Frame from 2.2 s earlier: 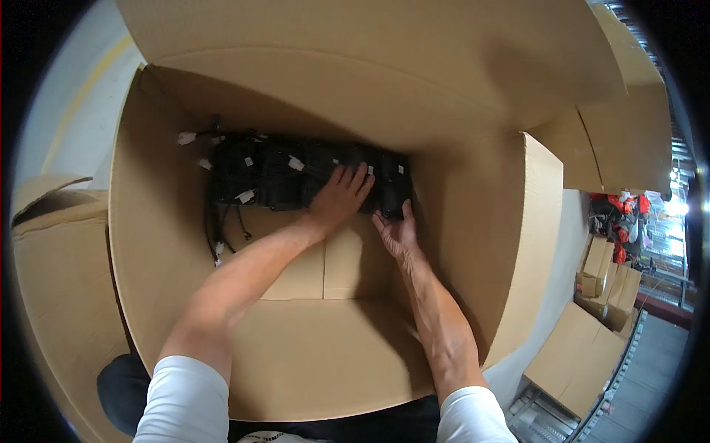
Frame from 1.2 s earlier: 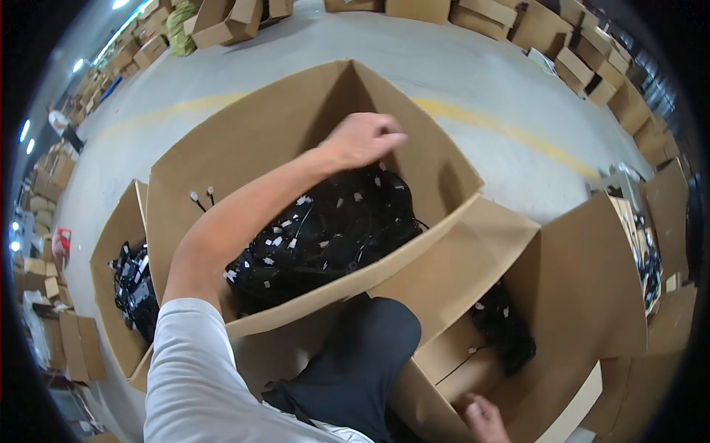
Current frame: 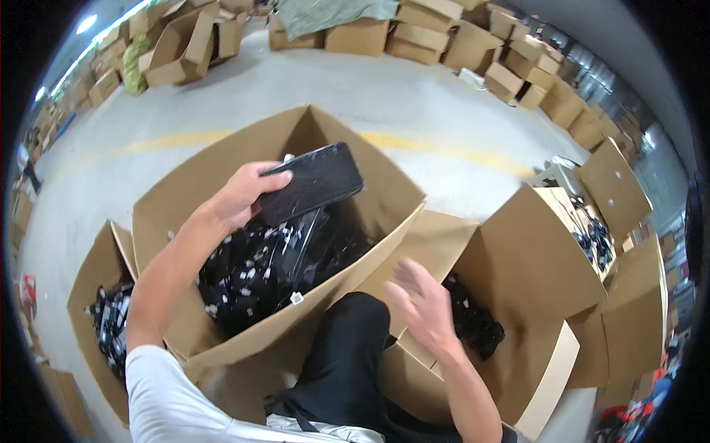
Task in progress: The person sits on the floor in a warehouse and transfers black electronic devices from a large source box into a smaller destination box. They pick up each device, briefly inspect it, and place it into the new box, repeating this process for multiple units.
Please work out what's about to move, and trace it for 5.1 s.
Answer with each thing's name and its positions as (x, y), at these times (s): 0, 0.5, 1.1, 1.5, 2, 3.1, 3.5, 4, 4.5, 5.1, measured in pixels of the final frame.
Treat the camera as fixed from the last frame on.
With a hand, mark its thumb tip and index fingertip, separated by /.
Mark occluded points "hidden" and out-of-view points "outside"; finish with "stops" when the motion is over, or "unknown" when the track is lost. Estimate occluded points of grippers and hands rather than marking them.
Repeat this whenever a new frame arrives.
black electronic device with cables: (311, 183) (429, 210) (414, 292) (403, 273) (319, 318) (433, 383) (509, 350) (539, 350) (462, 369) (469, 371)
black electronic device with cables: hidden hidden (296, 237) (317, 234) (291, 258) hidden hidden (536, 359) hidden hidden
black electronic device with cables: hidden hidden (265, 209) (221, 245) hidden hidden hidden hidden hidden hidden
left hand: (288, 178)/(296, 175) (263, 257)/(276, 240) (231, 158)/(240, 144) (197, 37)/(211, 5) (312, 127)/(326, 112) (400, 380)/(382, 344) (498, 365)/(490, 338) (526, 351)/(518, 346) (464, 371)/(458, 367) (500, 332)/(494, 326)
right hand: (387, 291)/(403, 263) (450, 225)/(442, 214) (438, 289)/(431, 279) (431, 263)/(420, 258) (345, 313)/(354, 279) (445, 389)/(453, 361) (491, 385)/(488, 362) (576, 368)/(569, 357) (528, 394)/(531, 386) (486, 389)/(490, 379)

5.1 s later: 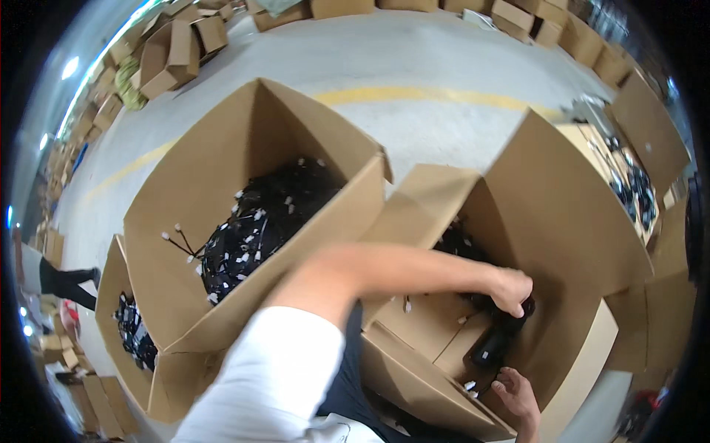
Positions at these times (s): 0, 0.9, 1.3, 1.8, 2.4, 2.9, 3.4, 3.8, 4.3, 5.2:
black electronic device with cables: hidden (341, 224) (333, 171) (495, 296) (382, 305) (507, 432) (471, 412) (455, 402) (577, 345) hidden
black electronic device with cables: hidden hidden hidden (345, 218) (296, 260) outside outside (440, 432) (553, 360) (469, 334)
left hand: (514, 316)/(509, 306) (335, 230)/(324, 226) (302, 156)/(306, 171) (341, 217)/(340, 216) (267, 295)/(258, 232) outside/(421, 372) (424, 422)/(430, 393) (415, 429)/(412, 384) (544, 384)/(546, 333) (471, 340)/(459, 331)
right hand: (496, 384)/(505, 370) (431, 328)/(438, 311) (328, 181)/(342, 172) (494, 311)/(504, 284) (406, 311)/(388, 288) outside/(534, 442) outside/(498, 414) (468, 428)/(475, 408) (544, 418)/(561, 345) (517, 357)/(526, 349)

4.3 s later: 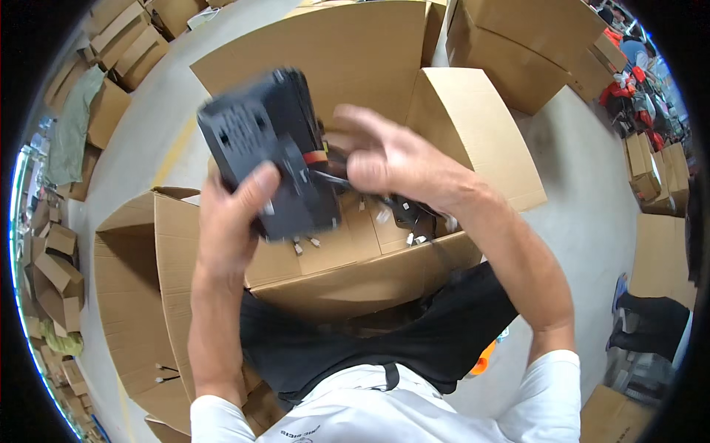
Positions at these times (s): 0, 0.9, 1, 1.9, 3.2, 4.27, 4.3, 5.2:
black electronic device with cables: (264, 158) (384, 211) (392, 207) (382, 206) stops
black electronic device with cables: hidden hidden hidden hidden (106, 260) (195, 303) (200, 301) (328, 170)
black electronic device with cables: hidden hidden hidden hidden (129, 330) (185, 272) (189, 272) hidden
left hand: (287, 177)/(284, 149) (388, 211)/(378, 216) (387, 215)/(378, 217) (207, 258)/(198, 246) (114, 340)/(108, 325) (190, 319)/(171, 284) (190, 320)/(172, 285) (332, 174)/(330, 173)
right hand: (337, 193)/(335, 136) (414, 181)/(412, 169) (421, 182)/(417, 165) (408, 196)/(404, 183) (128, 227)/(143, 204) (216, 273)/(228, 245) (219, 276)/(229, 250) (389, 180)/(388, 178)

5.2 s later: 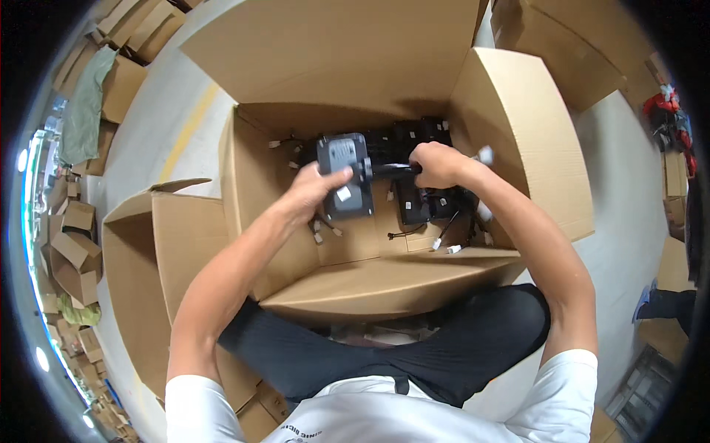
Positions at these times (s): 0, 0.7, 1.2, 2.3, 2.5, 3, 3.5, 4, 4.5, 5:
black electronic device with cables: (345, 176) (382, 200) (360, 226) hidden hidden hidden hidden hidden hidden hidden
black electronic device with cables: hidden hidden hidden (185, 256) (159, 268) (173, 276) (179, 318) (184, 378) (208, 376) (194, 334)
black electronic device with cables: hidden hidden hidden hidden hidden (251, 292) (119, 315) (162, 359) (184, 347) (170, 306)
left hand: (352, 174)/(350, 169) (383, 209)/(374, 220) (293, 149)/(288, 136) (184, 273)/(192, 264) (161, 285)/(170, 269) (255, 311)/(253, 306) (132, 338)/(114, 321) (197, 401)/(138, 368) (177, 409)/(149, 335) (165, 366)/(159, 292)
right hand: (419, 184)/(418, 180) (423, 190)/(422, 190) (419, 228)/(420, 215) (255, 274)/(254, 246) (145, 266)/(146, 235) (159, 268)/(163, 240) (162, 281)/(169, 285) (172, 329)/(188, 305) (242, 334)/(242, 313) (193, 364)/(218, 269)

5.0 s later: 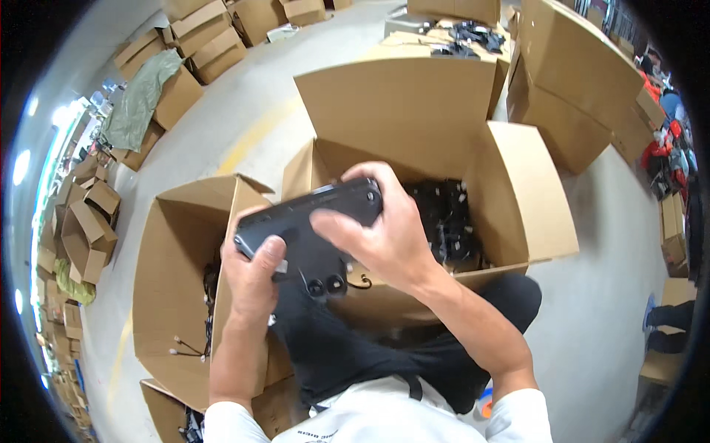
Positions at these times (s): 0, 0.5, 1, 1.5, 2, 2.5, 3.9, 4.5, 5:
black electronic device with cables: (309, 225) (348, 251) (346, 259) (364, 269) (369, 274) (339, 229) (375, 254) hidden hidden
black electronic device with cables: (304, 200) (339, 227) (339, 242) (381, 231) (384, 233) hidden hidden hidden hidden
left hand: (276, 240)/(269, 212) (319, 260)/(320, 237) (325, 280)/(315, 243) (350, 298)/(355, 273) (350, 299)/(363, 280) (335, 240)/(353, 234) (379, 260)/(371, 263) (220, 215)/(223, 224) (264, 302)/(246, 292)
right hand: (318, 226)/(349, 185) (359, 256)/(374, 215) (362, 276)/(366, 222) (357, 270)/(378, 214) (362, 269)/(382, 214) (376, 257)/(375, 208) (419, 239)/(417, 240) (371, 309)/(364, 284) (378, 304)/(369, 284)

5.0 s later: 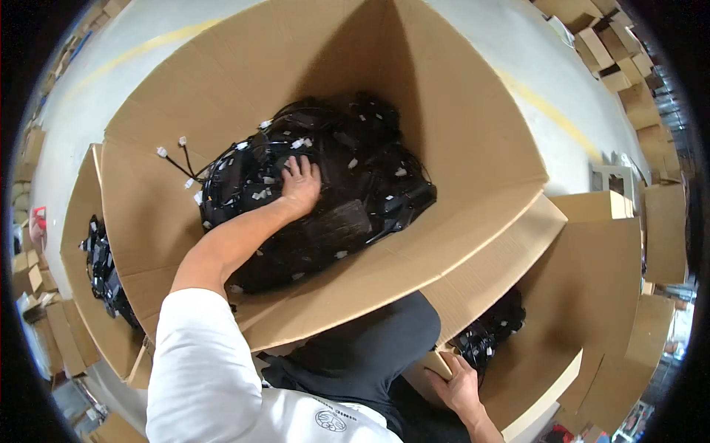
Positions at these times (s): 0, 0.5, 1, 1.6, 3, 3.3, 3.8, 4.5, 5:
black electronic device with cables: hidden (310, 146) (547, 275) (558, 397) (556, 421) outside (478, 434) (485, 434) (488, 283)
black electronic device with cables: (338, 223) hidden hidden (339, 226) (531, 172) outside hidden hidden hidden
left hand: (314, 195)/(310, 165) (284, 121)/(294, 118) (483, 32)/(477, 71) (334, 233)/(324, 218) (475, 216)/(481, 141) outside/(558, 433) (471, 426)/(472, 398) outside/(471, 408) (481, 291)/(472, 275)
right hand: (428, 375)/(441, 353) (431, 366)/(445, 350) (581, 336)/(572, 272) (556, 415)/(555, 401) (539, 439)/(555, 424) outside outside/(515, 429) outside/(525, 425) (489, 324)/(488, 321)

